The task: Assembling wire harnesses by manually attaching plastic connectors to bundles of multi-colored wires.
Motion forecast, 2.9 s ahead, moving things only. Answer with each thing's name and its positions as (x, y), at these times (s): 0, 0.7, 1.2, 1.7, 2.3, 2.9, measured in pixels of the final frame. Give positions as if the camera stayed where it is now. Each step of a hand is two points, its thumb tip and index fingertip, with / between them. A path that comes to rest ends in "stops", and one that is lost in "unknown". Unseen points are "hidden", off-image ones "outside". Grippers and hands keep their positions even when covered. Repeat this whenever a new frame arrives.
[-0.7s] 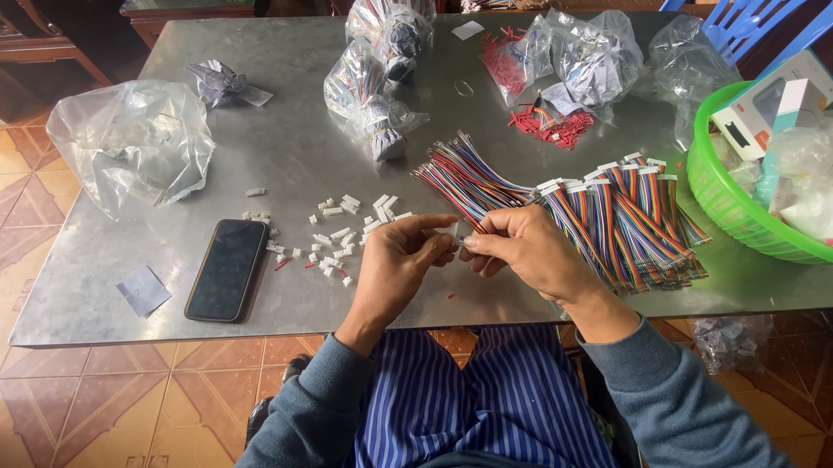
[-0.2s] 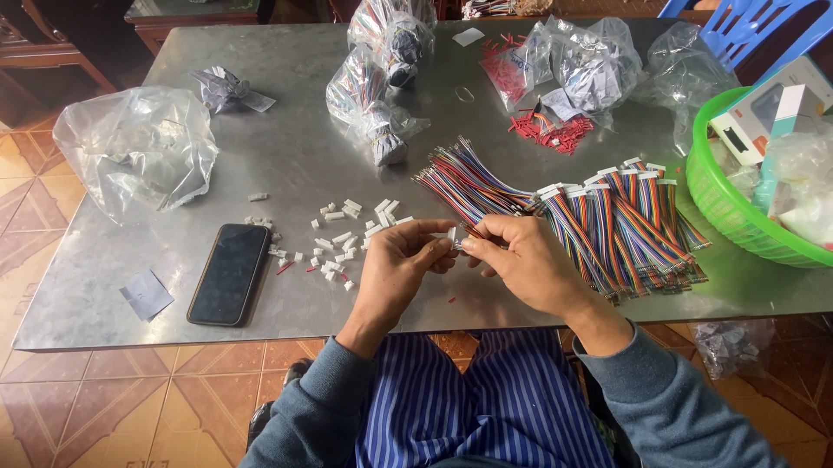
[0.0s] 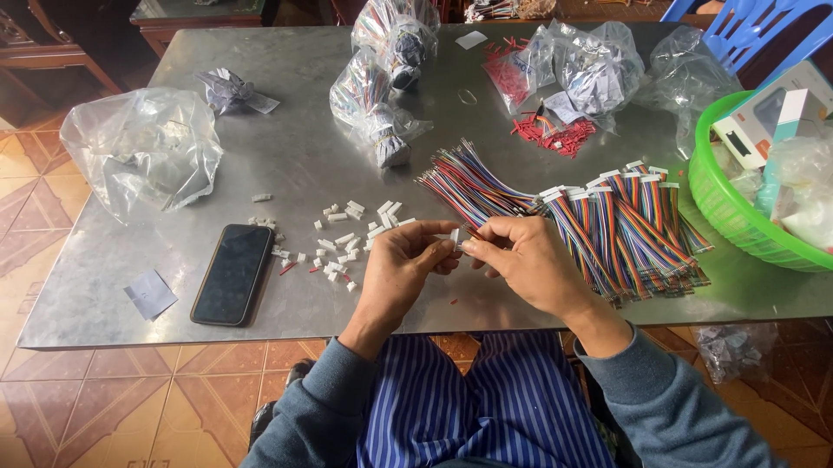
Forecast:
white plastic connector: (454, 237) (454, 235) (451, 235) (450, 230) (452, 230) (460, 217)
multi-colored wire ribbon: (472, 238) (475, 238) (472, 239) (470, 233) (469, 238) (489, 264)
left hand: (451, 244)/(455, 227) (449, 242)/(453, 226) (447, 243)/(451, 226) (442, 228)/(449, 233) (457, 231)/(467, 244) (443, 224)/(452, 247)
right hand: (464, 245)/(465, 258) (465, 251)/(468, 255) (464, 249)/(463, 258) (458, 237)/(455, 250) (457, 244)/(452, 254) (467, 229)/(464, 238)

